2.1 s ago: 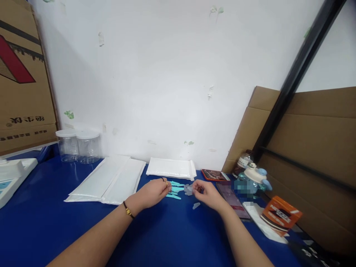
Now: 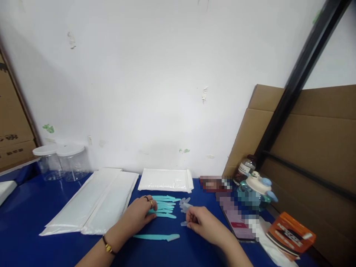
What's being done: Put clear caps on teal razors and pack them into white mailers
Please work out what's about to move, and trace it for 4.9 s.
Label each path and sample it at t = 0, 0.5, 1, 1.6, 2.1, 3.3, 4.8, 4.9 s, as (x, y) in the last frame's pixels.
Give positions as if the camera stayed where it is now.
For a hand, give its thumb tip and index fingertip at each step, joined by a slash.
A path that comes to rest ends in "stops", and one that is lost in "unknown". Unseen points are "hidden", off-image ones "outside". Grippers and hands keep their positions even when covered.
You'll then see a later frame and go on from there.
teal razor: (162, 215) (163, 214) (166, 217) (160, 234) stops
teal razor: hidden hidden hidden (159, 210) (159, 210) (159, 211) (164, 226) (164, 228)
clear razor cap: (184, 223) (182, 216) (182, 216) (176, 236) stops
clear razor cap: hidden hidden hidden hidden (194, 213) (184, 218) (174, 225) (174, 226)
left hand: (153, 214)/(156, 211) (156, 210)/(155, 215) (158, 212)/(157, 217) (155, 217)/(158, 213) (154, 207)/(153, 209) (156, 205)/(158, 207) (153, 226)/(160, 228) (153, 226)/(160, 229)
right hand: (192, 226)/(190, 225) (188, 217)/(184, 215) (187, 218)/(183, 220) (191, 214)/(189, 214) (199, 215)/(195, 214) (193, 220)/(189, 220) (211, 190)/(202, 179) (213, 186)/(204, 176)

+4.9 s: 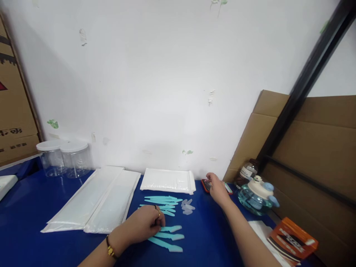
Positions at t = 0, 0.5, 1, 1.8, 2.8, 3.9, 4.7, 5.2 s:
teal razor: (167, 229) (166, 228) (166, 228) (166, 228) (166, 233) (166, 232) (160, 238) (160, 238)
clear razor cap: (177, 228) (177, 225) (177, 226) (177, 226) (177, 231) (176, 229) (176, 238) (176, 238)
clear razor cap: hidden hidden hidden hidden hidden hidden (185, 216) (181, 209)
left hand: (156, 226)/(163, 230) (156, 227)/(163, 231) (156, 227)/(163, 231) (156, 227)/(163, 231) (157, 231)/(164, 233) (155, 231)/(164, 232) (153, 212)/(158, 209) (155, 206)/(156, 211)
right hand: (215, 189)/(206, 178) (212, 185)/(204, 177) (219, 184)/(211, 173) (226, 189)/(219, 180) (203, 202)/(194, 194) (230, 191)/(221, 178) (192, 216)/(189, 218) (187, 211)/(185, 213)

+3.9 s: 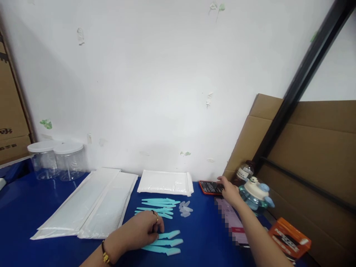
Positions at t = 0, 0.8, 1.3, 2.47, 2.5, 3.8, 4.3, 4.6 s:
teal razor: (164, 236) (157, 244) stops
teal razor: hidden (158, 214) (158, 217) (161, 237) stops
clear razor cap: (175, 233) (174, 243) stops
clear razor cap: hidden (183, 218) (179, 212) (176, 235) stops
left hand: (153, 235)/(162, 235) (151, 215)/(155, 212) (153, 209)/(153, 214) (154, 231)/(158, 237) (154, 232)/(158, 238) (158, 214)/(154, 220) stops
right hand: (227, 192)/(218, 180) (190, 219)/(187, 220) (185, 214)/(183, 216) (183, 212)/(182, 216) (186, 210)/(184, 213) (180, 222)/(177, 224) stops

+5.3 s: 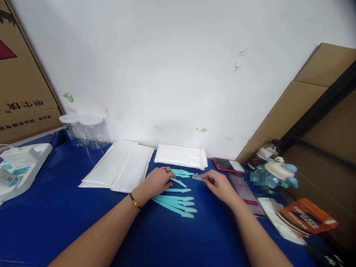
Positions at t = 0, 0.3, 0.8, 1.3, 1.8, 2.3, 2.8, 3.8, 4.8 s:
teal razor: (176, 181) (176, 185) (176, 183) (175, 182) (176, 182) (176, 182) (176, 185) (172, 187) (172, 187)
clear razor cap: hidden hidden (195, 179) (160, 226) (179, 200) (194, 180) (187, 185) (185, 187) (185, 187)
left hand: (172, 184)/(174, 181) (172, 183)/(171, 183) (170, 181)/(168, 184) (168, 182)/(170, 184) (169, 182)/(170, 184) (170, 181)/(170, 184) (172, 182)/(171, 185) (170, 178)/(172, 175) (169, 177)/(168, 178)
right hand: (205, 180)/(201, 180) (203, 183)/(199, 179) (199, 183)/(196, 182) (189, 198)/(183, 198) (160, 232)/(160, 232) (197, 182)/(192, 181) (189, 186)/(186, 182) (205, 180)/(197, 176) (232, 170)/(227, 162)

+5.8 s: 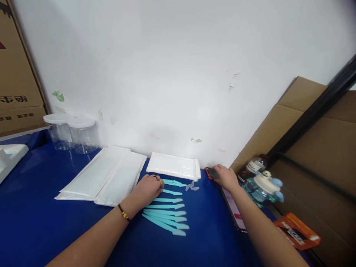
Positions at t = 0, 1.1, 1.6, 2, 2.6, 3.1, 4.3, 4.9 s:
clear razor cap: hidden hidden hidden hidden hidden (194, 187) (185, 194) (183, 202)
left hand: (161, 189)/(161, 190) (160, 190)/(161, 190) (160, 189)/(161, 190) (160, 189)/(161, 190) (161, 190)/(161, 190) (163, 185)/(160, 188) (166, 191)/(166, 191) (166, 194)/(166, 195)
right hand: (217, 178)/(213, 170) (229, 184)/(218, 171) (226, 188)/(212, 172) (226, 187)/(213, 172) (222, 180)/(213, 168) (198, 191)/(194, 191) (191, 190)/(188, 190) (194, 185)/(193, 188)

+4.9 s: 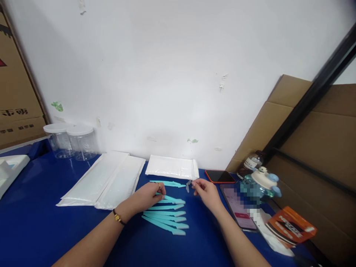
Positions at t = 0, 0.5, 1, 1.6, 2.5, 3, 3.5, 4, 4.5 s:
teal razor: (169, 185) (168, 188) (169, 190) (170, 191) (170, 197) stops
teal razor: (162, 182) (162, 182) (162, 182) (162, 182) (162, 182) (168, 185) (171, 188) (172, 192) (172, 205)
clear razor cap: (188, 188) (188, 191) (191, 188) (187, 193) (185, 197) (187, 196) (187, 196) (187, 196) hidden
clear razor cap: hidden (188, 182) (188, 182) (188, 182) (188, 182) (190, 186) (186, 188) (184, 192) (182, 199)
left hand: (164, 195)/(164, 196) (161, 189)/(162, 186) (160, 190)/(159, 192) (159, 188)/(158, 191) (162, 193)/(160, 195) (158, 185)/(157, 188) (159, 184)/(159, 188) (162, 186)/(162, 191) (168, 222)/(173, 190)
right hand: (192, 185)/(191, 188) (191, 193)/(192, 194) (191, 187)/(194, 187) (188, 196)/(192, 197) (185, 198)/(186, 197) (193, 188)/(192, 189) (191, 190)/(189, 191) (187, 191)/(184, 193) (187, 199)/(182, 200)

